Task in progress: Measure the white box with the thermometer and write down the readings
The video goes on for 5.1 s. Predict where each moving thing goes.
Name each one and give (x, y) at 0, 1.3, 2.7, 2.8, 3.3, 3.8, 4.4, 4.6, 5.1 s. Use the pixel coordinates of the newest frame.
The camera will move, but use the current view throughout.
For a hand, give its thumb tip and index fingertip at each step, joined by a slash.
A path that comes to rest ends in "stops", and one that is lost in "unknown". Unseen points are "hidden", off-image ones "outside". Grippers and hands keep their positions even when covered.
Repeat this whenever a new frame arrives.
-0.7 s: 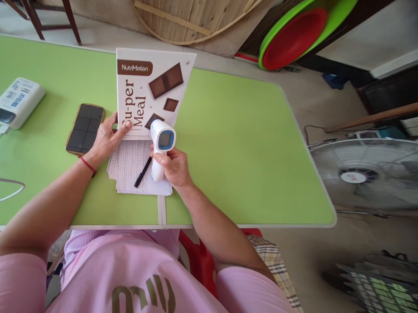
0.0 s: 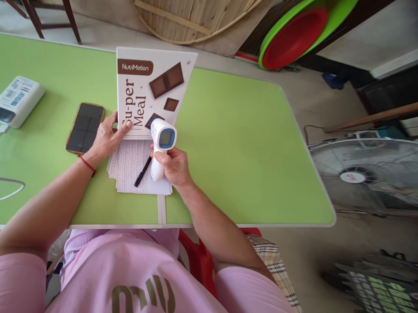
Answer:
white Su-per Meal box: (152, 92) (157, 95) stops
white and blue infrared thermometer: (161, 147) (188, 147) (197, 147) stops
black pen: (143, 171) (143, 171) (180, 147) (180, 148) (178, 149) (179, 148) (181, 148) (179, 149) (182, 148)
left hand: (132, 122)/(131, 120) (133, 129)/(128, 115) (149, 167)/(146, 151) stops
right hand: (151, 152)/(153, 158) (187, 155)/(186, 142) (158, 144)/(160, 147) (158, 144)/(159, 147) (157, 145)/(158, 148) (159, 144)/(159, 147) (159, 144)/(161, 148) stops

